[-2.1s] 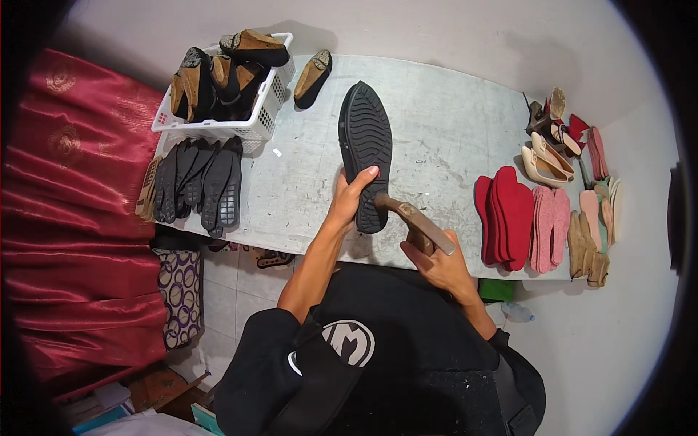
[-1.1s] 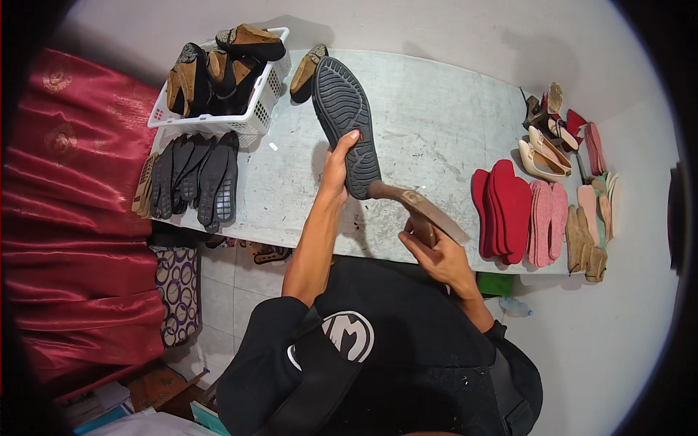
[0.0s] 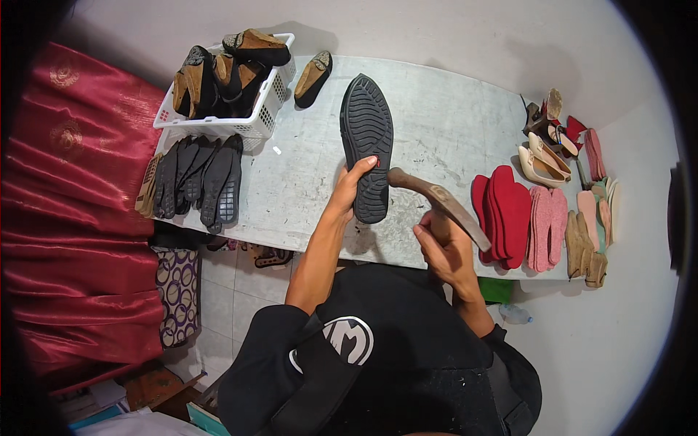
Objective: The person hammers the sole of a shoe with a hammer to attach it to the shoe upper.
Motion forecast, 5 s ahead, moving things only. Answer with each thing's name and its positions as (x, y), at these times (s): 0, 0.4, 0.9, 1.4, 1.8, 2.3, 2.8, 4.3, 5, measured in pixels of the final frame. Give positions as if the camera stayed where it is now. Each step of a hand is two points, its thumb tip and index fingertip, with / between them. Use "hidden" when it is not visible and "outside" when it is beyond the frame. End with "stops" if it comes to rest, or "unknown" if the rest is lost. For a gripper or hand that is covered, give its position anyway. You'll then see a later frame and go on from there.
claw hammer with wooden handle: (440, 220) (427, 227) (410, 238) (407, 230) (418, 222) (410, 221) (426, 209) (437, 208) (414, 233)
black loafer with patterned toe: (368, 145) (371, 146) (350, 138) (340, 137) (353, 143) (364, 153) (364, 171) (369, 206) (356, 195)
left hand: (371, 158)/(380, 162) (378, 159)/(382, 158) (360, 148)/(364, 146) (347, 145)/(355, 147) (358, 155)/(364, 154) (366, 164)/(369, 161) (369, 183)/(373, 178) (370, 223)/(366, 212) (359, 212)/(361, 200)
right hand: (414, 229)/(420, 225) (404, 235)/(410, 231) (393, 248)/(398, 240) (391, 243)/(396, 234) (397, 232)/(403, 227) (393, 233)/(398, 228) (409, 215)/(414, 211) (417, 215)/(422, 216) (397, 245)/(399, 240)

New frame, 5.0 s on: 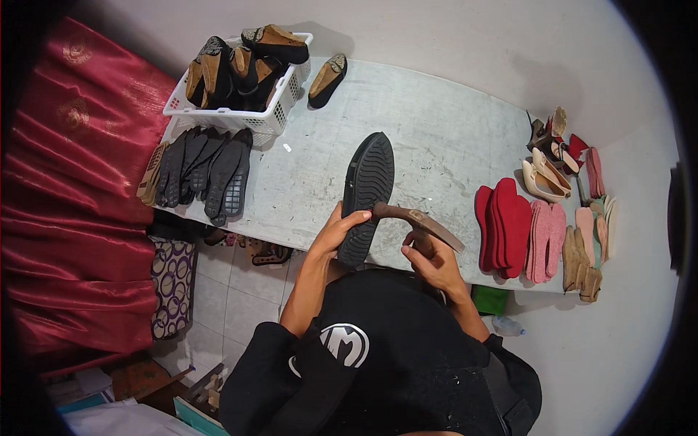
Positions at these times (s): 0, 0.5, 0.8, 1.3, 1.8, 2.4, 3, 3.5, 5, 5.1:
claw hammer with wooden handle: (422, 237) (422, 235) (431, 231) (446, 224) (454, 223) (464, 221) (445, 214) (436, 217) (405, 205) (405, 204)
black loafer with patterned toe: (366, 196) (364, 194) (367, 197) (377, 213) (380, 213) (379, 200) (380, 216) (368, 202) (336, 213) (337, 211)
left hand: (368, 213)/(370, 202) (364, 210)/(366, 199) (367, 213)/(369, 202) (375, 230)/(369, 215) (382, 235)/(356, 216) (378, 227)/(346, 200) (379, 232)/(371, 220) (362, 214)/(375, 224) (336, 219)/(343, 223) (338, 218)/(344, 222)
right hand: (405, 248)/(407, 243) (405, 247)/(408, 242) (411, 243)/(414, 240) (425, 232)/(428, 232) (435, 227)/(438, 229) (451, 221)/(449, 221) (429, 217)/(429, 220) (419, 228)/(423, 225) (405, 209)/(409, 201) (405, 209)/(410, 201)

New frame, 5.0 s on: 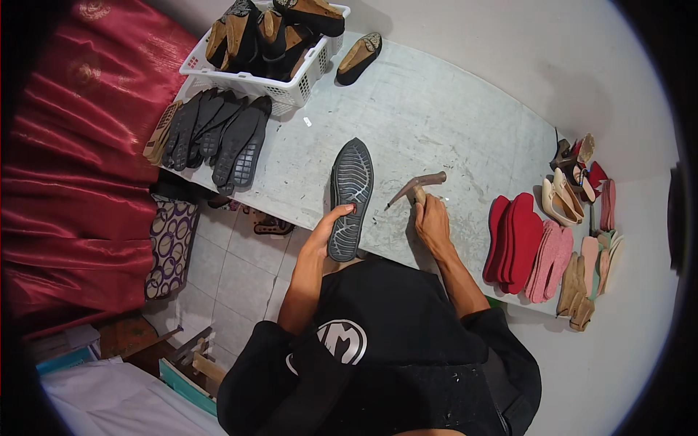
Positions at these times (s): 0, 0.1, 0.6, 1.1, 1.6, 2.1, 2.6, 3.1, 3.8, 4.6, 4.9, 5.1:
black loafer with patterned toe: (350, 198) (352, 196) (358, 184) (348, 146) (293, 101) (251, 89) (244, 73) (224, 72) outside outside (266, 1) (269, 1)
left hand: (350, 205)/(356, 209) (352, 204)/(357, 209) (359, 192)/(366, 198) (362, 161)/(369, 166) (321, 113)/(334, 124) (278, 96)/(299, 100) (235, 104)/(272, 92) (204, 71)/(232, 42) outside outside/(242, 10) stops
right hand: (420, 204)/(425, 196) (420, 204)/(426, 196) (419, 207)/(425, 201) (416, 203)/(428, 183) (315, 170)/(313, 125) (280, 141)/(276, 108) (278, 118)/(293, 88) (275, 119)/(293, 89) outside outside outside/(305, 3) outside/(304, 11)

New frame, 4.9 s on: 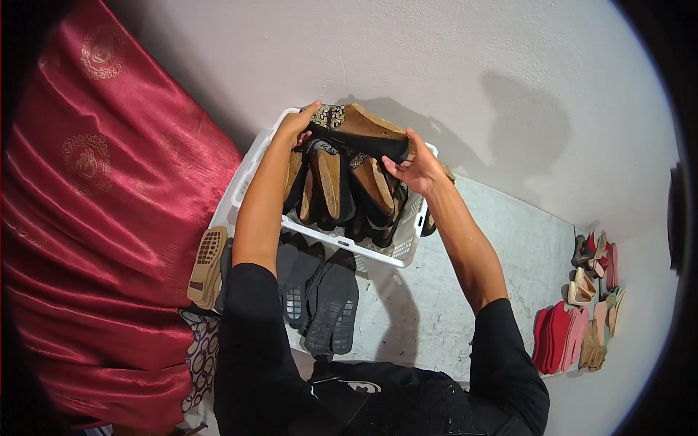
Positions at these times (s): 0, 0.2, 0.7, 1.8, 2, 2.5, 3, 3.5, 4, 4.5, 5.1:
black loafer with patterned toe: (431, 216) (431, 216) (431, 216) (448, 205) (454, 228) (429, 323) (449, 334) (452, 352) (445, 344) (429, 342) (417, 334)
black rubber sole with red logo: hidden hidden hidden hidden hidden hidden hidden hidden (326, 309) (325, 298) (387, 343)
left hand: (323, 101)/(314, 124) (322, 102)/(315, 123) (291, 145)/(282, 145) (321, 285)/(322, 282) (337, 286)/(337, 283) (431, 346)/(440, 313) (458, 350)/(457, 337) (437, 358)/(435, 346) (347, 318)/(330, 305) (338, 303)/(319, 285) (385, 327)/(393, 324)
right hand: (409, 130)/(398, 140) (413, 136)/(395, 150) (456, 191)/(448, 188) (446, 213)/(452, 210) (457, 243)/(449, 236) (447, 351)/(425, 340) (461, 361)/(441, 357) (452, 385)/(443, 375) (441, 369)/(431, 368) (423, 367)/(414, 368) (413, 362)/(405, 361)

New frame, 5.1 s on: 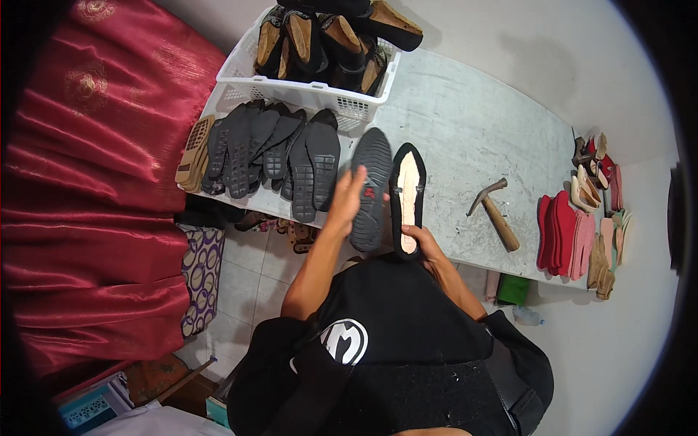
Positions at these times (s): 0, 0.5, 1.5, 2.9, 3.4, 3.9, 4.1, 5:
claw hammer with wooden handle: (494, 214) (494, 214) (494, 214) (494, 214) (494, 214) (494, 214) (493, 213) (530, 228)
black loafer with patterned toe: (408, 201) (411, 210) (418, 212) (416, 208) (449, 203) (463, 203) (459, 201) (472, 203)
black rubber sole with red logo: (370, 190) (407, 207) (414, 211) (415, 208) (450, 203) (462, 201) (457, 200) (473, 203)
left hand: (364, 168)/(375, 170) (402, 192)/(396, 185) (418, 204)/(421, 207) (391, 181)/(426, 190) (445, 201)/(452, 203) (471, 219)/(471, 218) (462, 215)/(463, 217) (480, 224)/(473, 214)
right hand: (404, 227)/(397, 230) (411, 226)/(396, 228) (414, 235)/(402, 238) (418, 241)/(417, 219) (449, 235)/(444, 214) (485, 227)/(473, 225) (494, 219)/(502, 208) (518, 247)/(520, 236)

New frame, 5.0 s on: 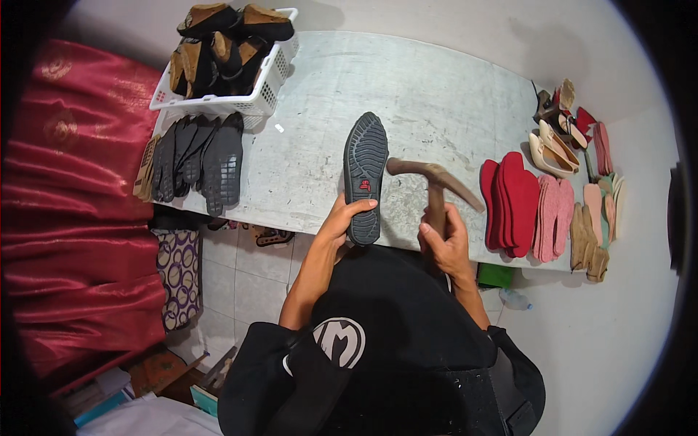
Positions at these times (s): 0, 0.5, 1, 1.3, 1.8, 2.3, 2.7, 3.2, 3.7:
claw hammer with wooden handle: (436, 199) (415, 212) (415, 204) (425, 193) (452, 182) (472, 183) (463, 183) (439, 186) (411, 201)
black loafer with patterned toe: (364, 179) (380, 185) (383, 190) (380, 193) (392, 198) (399, 196) (394, 196) (378, 185) (359, 181)
black rubber sole with red logo: (366, 179) (383, 184) (384, 189) (381, 192) (393, 198) (402, 196) (396, 196) (380, 184) (361, 181)
left hand: (374, 201)/(373, 191) (388, 208)/(388, 193) (388, 215)/(388, 198) (386, 221)/(384, 198) (395, 229)/(394, 203) (397, 229)/(387, 200) (394, 228)/(382, 198) (384, 218)/(373, 190) (370, 209)/(368, 191)
right hand: (420, 225)/(426, 211) (408, 235)/(414, 212) (408, 221)/(413, 205) (414, 213)/(420, 203) (434, 197)/(439, 194) (451, 192)/(457, 192) (439, 196)/(445, 195) (417, 205)/(423, 199) (400, 220)/(406, 212)

